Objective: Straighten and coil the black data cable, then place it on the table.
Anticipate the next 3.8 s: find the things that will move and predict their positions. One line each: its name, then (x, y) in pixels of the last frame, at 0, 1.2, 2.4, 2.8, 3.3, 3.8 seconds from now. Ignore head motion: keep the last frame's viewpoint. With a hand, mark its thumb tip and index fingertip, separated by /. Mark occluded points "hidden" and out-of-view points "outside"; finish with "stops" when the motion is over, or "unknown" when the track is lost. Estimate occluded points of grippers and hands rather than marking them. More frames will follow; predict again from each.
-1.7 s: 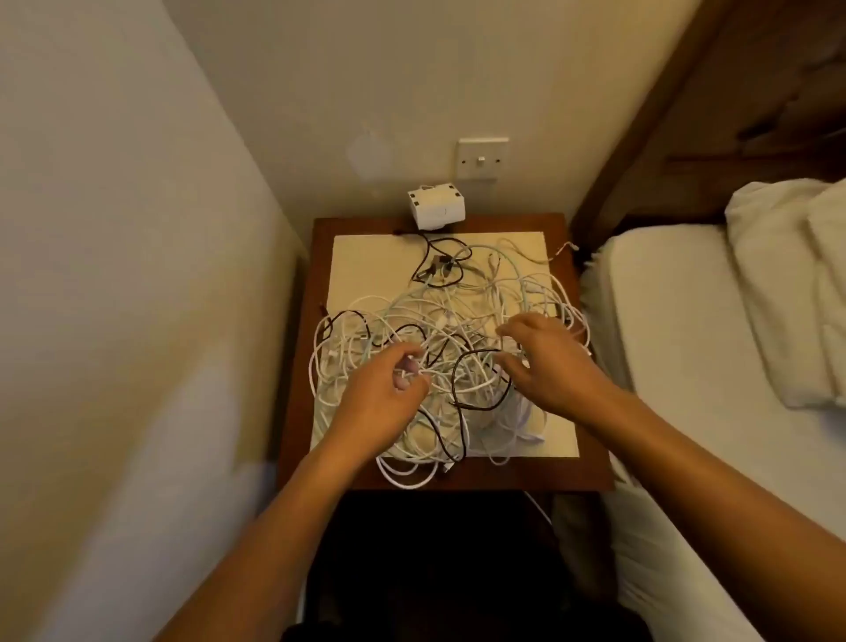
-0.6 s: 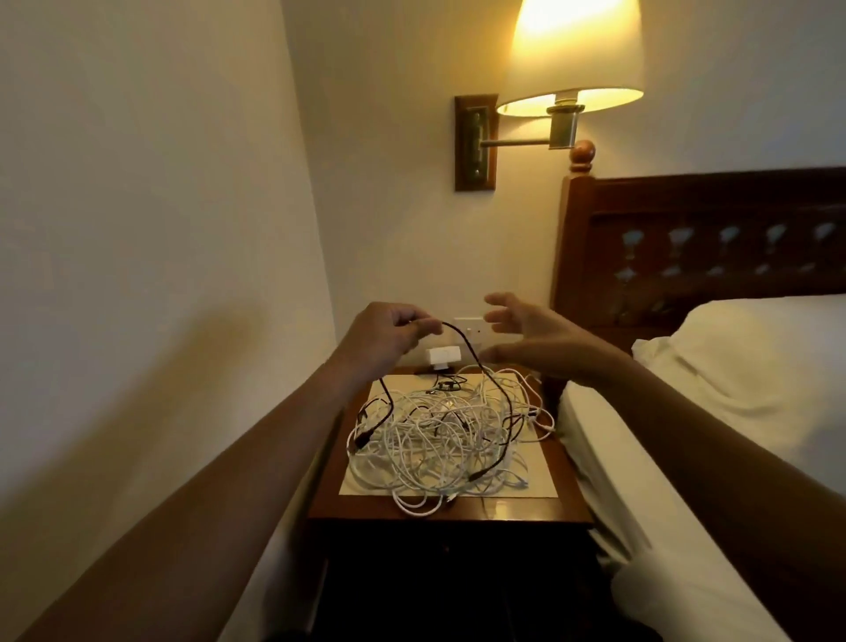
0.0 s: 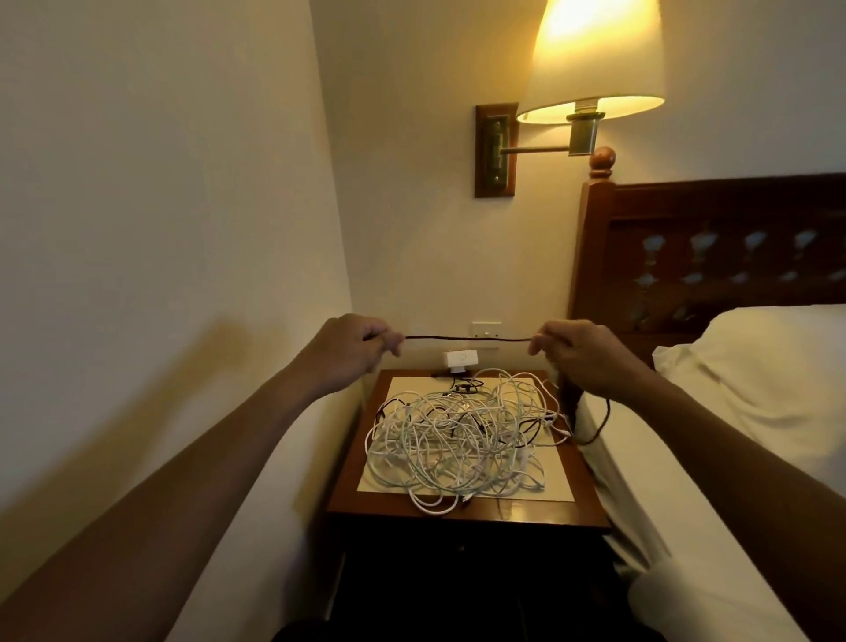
black data cable: (489, 340) (478, 353) (417, 382) (433, 421) (455, 396) (454, 407)
left hand: (400, 333)/(396, 359) (421, 338)/(419, 366) (420, 333)/(435, 330) (428, 415)/(438, 446) (439, 385)/(446, 399) (438, 394)/(447, 415)
right hand: (540, 336)/(532, 354) (493, 360)/(482, 363) (423, 454)/(415, 446) (486, 367)/(481, 369) (473, 406)/(463, 399) (477, 411)/(464, 402)

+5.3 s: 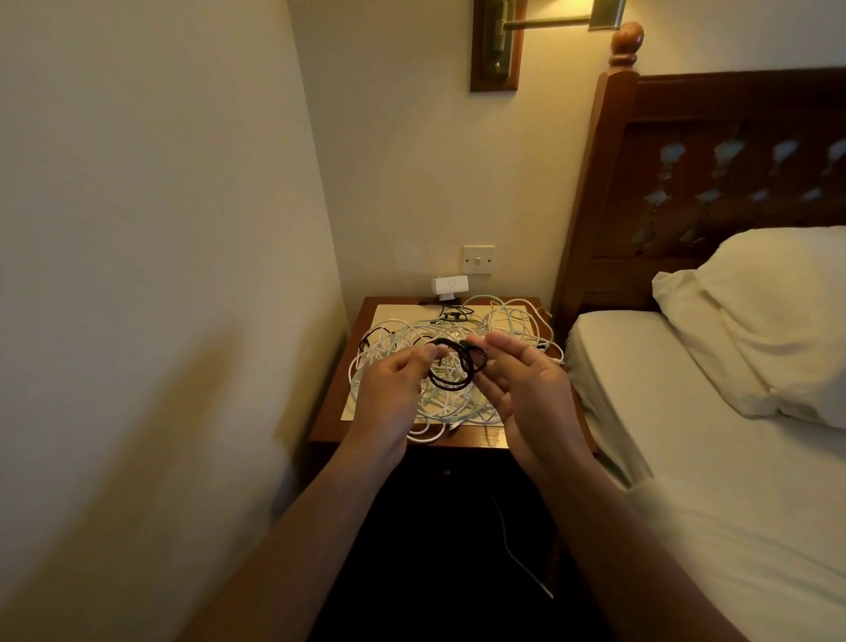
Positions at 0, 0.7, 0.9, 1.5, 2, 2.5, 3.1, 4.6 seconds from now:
black data cable: (453, 363) (457, 359) (455, 364) (459, 367) (452, 360) (459, 374) (457, 382) (452, 375)
left hand: (430, 344)/(446, 348) (438, 348)/(450, 343) (437, 354)/(446, 347) (438, 363)/(449, 369) (441, 344)/(455, 344) (434, 358)/(448, 361) (452, 375)/(445, 354) (444, 363)/(437, 348)
right hand: (488, 354)/(487, 334) (494, 367)/(473, 369) (491, 374)/(477, 376) (492, 370)/(494, 361) (474, 386)/(449, 385) (476, 372)/(471, 373) (473, 380)/(469, 366) (465, 365)/(471, 357)

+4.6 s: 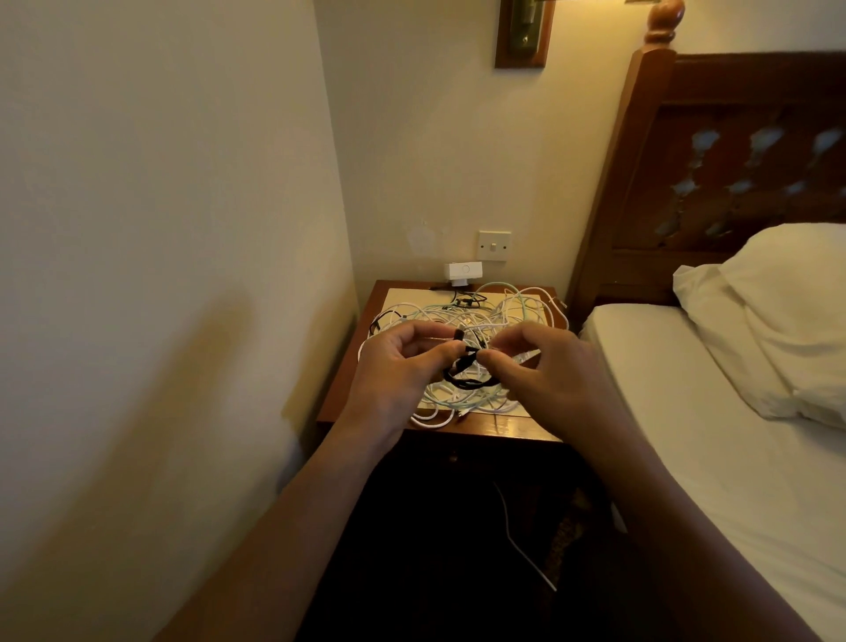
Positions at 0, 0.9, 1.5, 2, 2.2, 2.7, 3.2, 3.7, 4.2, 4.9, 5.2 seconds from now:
black data cable: (468, 361) (466, 350) (460, 366) (464, 378) (459, 378) (462, 399) (454, 396) (454, 374) (462, 386) (469, 392) (460, 381)
left hand: (460, 348)/(453, 333) (458, 357)/(444, 335) (453, 359)/(453, 342) (455, 379)/(464, 356) (450, 359)/(454, 356) (449, 374)/(458, 379) (439, 378)/(441, 369) (435, 372)/(433, 361) (452, 377)/(454, 362) (466, 377)/(466, 359) (452, 374)/(449, 352)
right hand: (482, 351)/(488, 344) (485, 356)/(483, 342) (472, 362)/(469, 355) (477, 362)/(479, 353) (474, 367)/(462, 349) (476, 386)/(471, 375) (472, 387)/(467, 377) (473, 382)/(471, 376) (471, 378)/(464, 363) (473, 386)/(468, 364) (467, 384)/(478, 347)

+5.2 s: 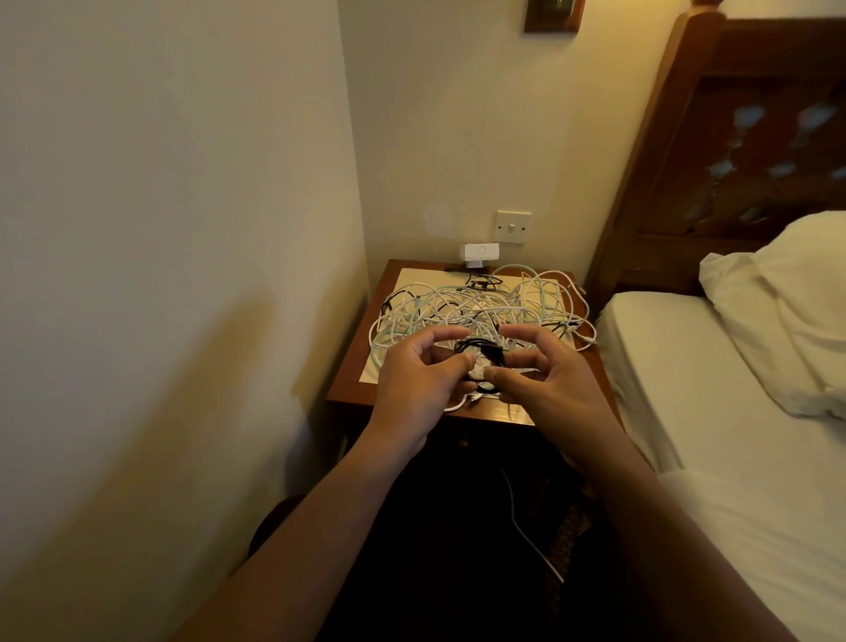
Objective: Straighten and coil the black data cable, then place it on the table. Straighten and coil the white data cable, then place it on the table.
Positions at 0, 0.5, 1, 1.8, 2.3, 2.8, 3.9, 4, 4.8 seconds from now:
black data cable: (481, 363) (485, 375) (469, 391) (364, 380) stops
white data cable: hidden hidden hidden hidden hidden hidden outside outside (550, 206)
left hand: (471, 356)/(469, 332) (471, 374)/(470, 362) (455, 397)/(457, 376) (351, 386)/(347, 378) (365, 344)/(361, 341) (416, 292)/(418, 292) (492, 45)/(507, 58) outside (512, 135)/(515, 154)
right hand: (487, 367)/(499, 329) (503, 364)/(506, 353) (481, 385)/(487, 378) (484, 364)/(478, 355) (486, 334)/(481, 325) (480, 318)/(483, 310) outside (658, 115)/(648, 98) (584, 225)/(574, 177)

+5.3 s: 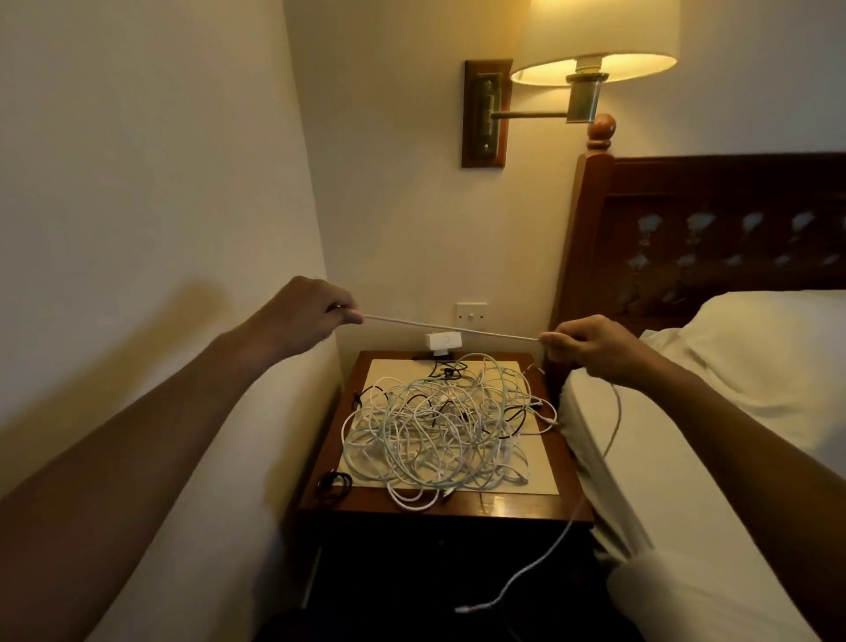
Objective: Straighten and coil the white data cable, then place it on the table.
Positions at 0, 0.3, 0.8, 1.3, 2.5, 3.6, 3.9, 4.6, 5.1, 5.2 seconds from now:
white data cable: (516, 336) (528, 359) (521, 373) (482, 316) (426, 405) (432, 381) (436, 365) (448, 377) (373, 369) (372, 369)
left hand: (358, 314)/(355, 317) (311, 295)/(308, 306) (455, 305)/(456, 314) (408, 361)/(407, 368) (380, 346)/(402, 358) (421, 365)/(443, 375) (405, 357)/(421, 382) (426, 381)/(428, 415) (289, 321)/(296, 340) (289, 325)/(304, 336)
right hand: (540, 336)/(548, 359) (584, 372)/(585, 394) (475, 321)/(462, 340) (491, 319)/(487, 316) (568, 497)/(575, 460) (425, 380)/(427, 399) (456, 365)/(444, 376) (456, 376)/(457, 382) (538, 461)/(540, 489) (543, 474)/(540, 500)

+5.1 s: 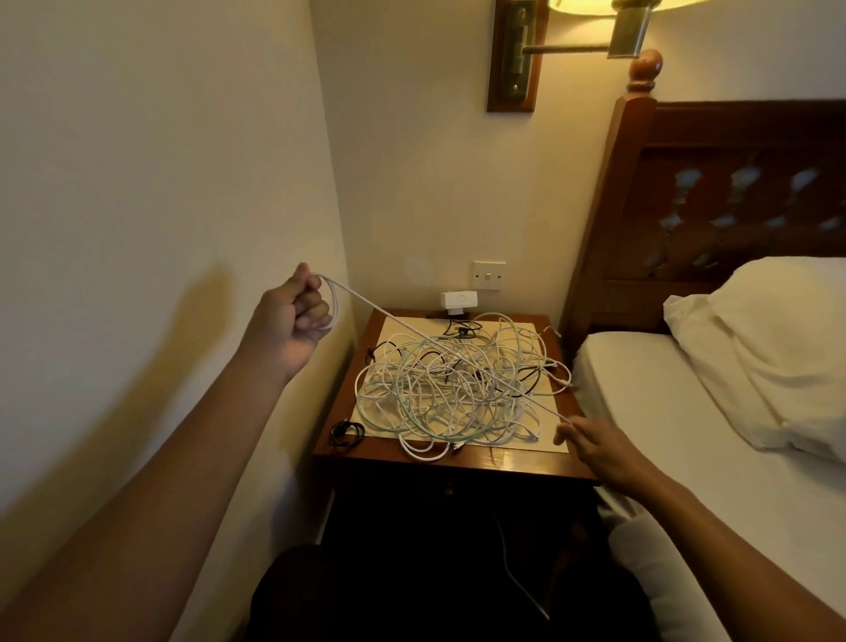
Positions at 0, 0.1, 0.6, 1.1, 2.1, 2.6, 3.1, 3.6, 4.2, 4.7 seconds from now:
white data cable: (390, 318) (388, 318) (397, 305) (470, 345) (436, 319) (444, 360) (394, 353) (425, 349) (406, 324) (448, 372)
left hand: (305, 265)/(313, 284) (304, 269)/(320, 281) (341, 269)/(365, 280) (453, 305)/(468, 327) (421, 280)/(450, 287) (433, 353)/(433, 385) (383, 340)/(382, 364) (420, 319)/(415, 343) (398, 293)/(414, 293) (453, 369)/(462, 395)
right hand: (554, 415)/(553, 444) (557, 430)/(552, 454) (578, 508)/(581, 513) (476, 362)/(459, 365) (479, 386)/(461, 393) (492, 347)/(484, 362) (522, 355)/(505, 373) (521, 365)/(501, 374) (456, 415)/(442, 397) (475, 346)/(468, 333)

